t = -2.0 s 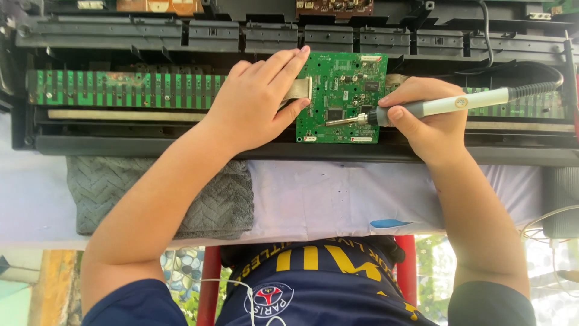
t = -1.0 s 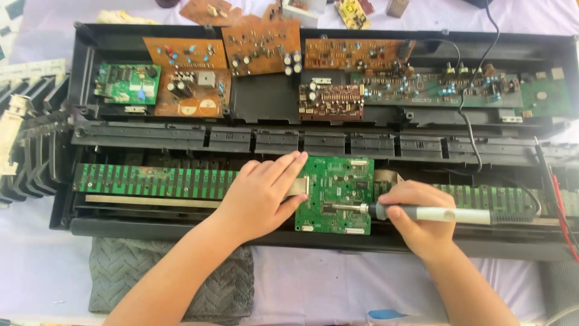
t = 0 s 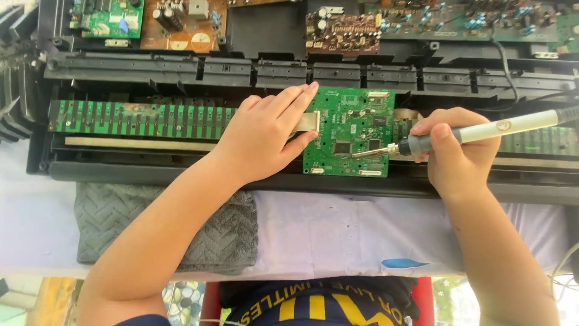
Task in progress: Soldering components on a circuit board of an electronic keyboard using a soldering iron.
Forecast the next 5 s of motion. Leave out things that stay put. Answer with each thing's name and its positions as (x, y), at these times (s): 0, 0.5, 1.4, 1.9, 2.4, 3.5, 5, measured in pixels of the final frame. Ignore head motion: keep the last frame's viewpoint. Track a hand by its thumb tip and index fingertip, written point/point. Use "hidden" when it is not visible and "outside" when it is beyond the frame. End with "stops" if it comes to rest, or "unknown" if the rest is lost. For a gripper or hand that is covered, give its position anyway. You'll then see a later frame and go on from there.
white and grey soldering iron: (455, 137) (412, 153) (454, 133) (440, 145) (466, 133) (457, 126) (438, 162)
right hand: (439, 126)/(421, 134) (377, 159)/(374, 152) (439, 116)/(420, 129) (416, 129)/(411, 138) (459, 110)/(440, 132) (443, 106)/(429, 124) (417, 153)/(412, 146)

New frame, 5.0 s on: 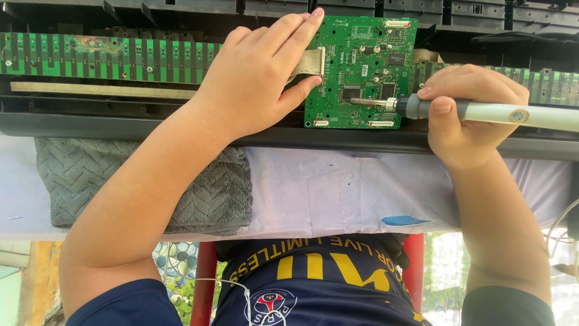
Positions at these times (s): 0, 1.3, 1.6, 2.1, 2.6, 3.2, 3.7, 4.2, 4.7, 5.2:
white and grey soldering iron: (461, 110) (453, 133) (458, 128) (439, 98) (442, 105) (442, 95) (452, 85) stops
right hand: (441, 99)/(430, 92) (425, 115)/(425, 112) (428, 122)/(423, 105) (398, 86)/(408, 73) (408, 88)/(409, 87) (409, 81)/(409, 71) (421, 74)/(421, 60) (424, 66)/(417, 69) (420, 69)/(418, 66) (419, 71)/(417, 70)

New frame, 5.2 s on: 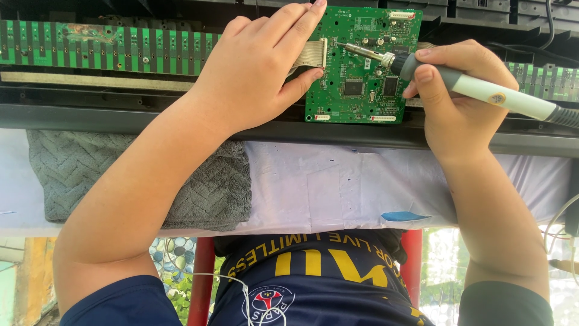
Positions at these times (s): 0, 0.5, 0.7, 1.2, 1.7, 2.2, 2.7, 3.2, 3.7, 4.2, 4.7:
white and grey soldering iron: (456, 82) (461, 84) (500, 77) (525, 52) (518, 54) (512, 56) (520, 56) (520, 55) (513, 57) (499, 59) (506, 56)
right hand: (424, 64)/(422, 63) (430, 61)/(427, 63) (499, 46)/(472, 63) (540, 13)/(508, 52) (524, 18)/(498, 49) (510, 23)/(489, 59) (520, 23)/(495, 56) (509, 31)/(493, 60) (506, 28)/(489, 61) (493, 27)/(469, 62) (501, 22)/(477, 64)

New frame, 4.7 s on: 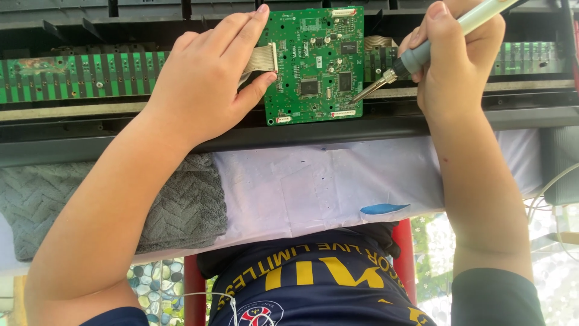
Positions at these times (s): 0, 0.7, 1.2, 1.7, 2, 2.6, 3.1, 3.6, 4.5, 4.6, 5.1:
white and grey soldering iron: (447, 39) (452, 39) (460, 35) (464, 51) (463, 60) (450, 65) (456, 58) (439, 55) (436, 71) (425, 82) (444, 70)
left hand: (271, 74)/(264, 11) (271, 73)/(264, 11) (271, 72)/(262, 7) (273, 66)/(262, 10) (276, 62)/(263, 7) (274, 65)/(262, 10) (277, 67)/(265, 10) (278, 78)/(267, 13) stops
right hand: (435, 8)/(422, 50) (436, 8)/(429, 47) (445, 11)/(437, 47) (449, 30)/(438, 58) (450, 38)/(436, 70) (439, 44)/(427, 73) (446, 31)/(429, 66) (425, 35)/(411, 60) (420, 64)/(403, 75) (398, 82)/(390, 84) (434, 61)/(415, 72)

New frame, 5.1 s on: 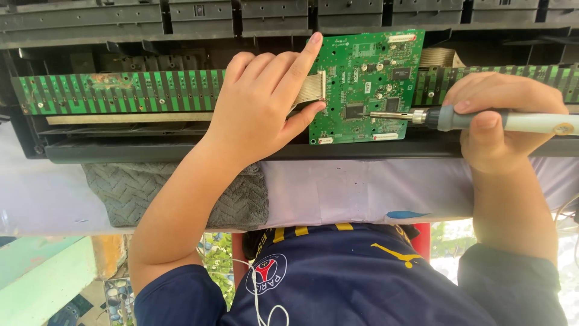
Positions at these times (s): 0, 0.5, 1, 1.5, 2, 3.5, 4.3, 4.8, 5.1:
white and grey soldering iron: (498, 121) (504, 115) (460, 156) (458, 168) (458, 169) (498, 149) (494, 139) (481, 138) (491, 141)
right hand: (487, 117)/(467, 108) (491, 106)/(475, 96) (432, 151)/(429, 135) (433, 165)/(429, 149) (431, 167)/(430, 146) (480, 154)/(472, 128) (480, 127)/(461, 122) (452, 134)/(452, 113) (475, 134)/(468, 115)

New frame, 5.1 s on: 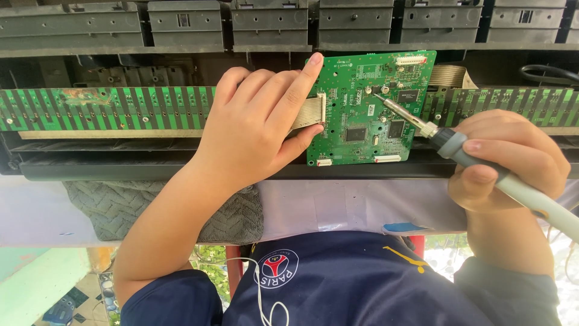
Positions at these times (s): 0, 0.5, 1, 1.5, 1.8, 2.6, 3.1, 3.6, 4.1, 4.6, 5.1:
white and grey soldering iron: (500, 179) (513, 185) (537, 164) (550, 172) (556, 176) (559, 162) (543, 175) (540, 193) (550, 172) (540, 184) (526, 204)
left hand: (322, 117)/(317, 60) (323, 117)/(311, 57) stops
right hand: (484, 173)/(476, 146) (501, 178)/(490, 150) (537, 153)/(523, 128) (560, 156)/(529, 141) (577, 178)/(538, 146) outside/(543, 145) (549, 169)/(522, 147) (547, 180)/(520, 165) (559, 153)/(521, 152) (544, 168)/(508, 162) (531, 192)/(500, 181)

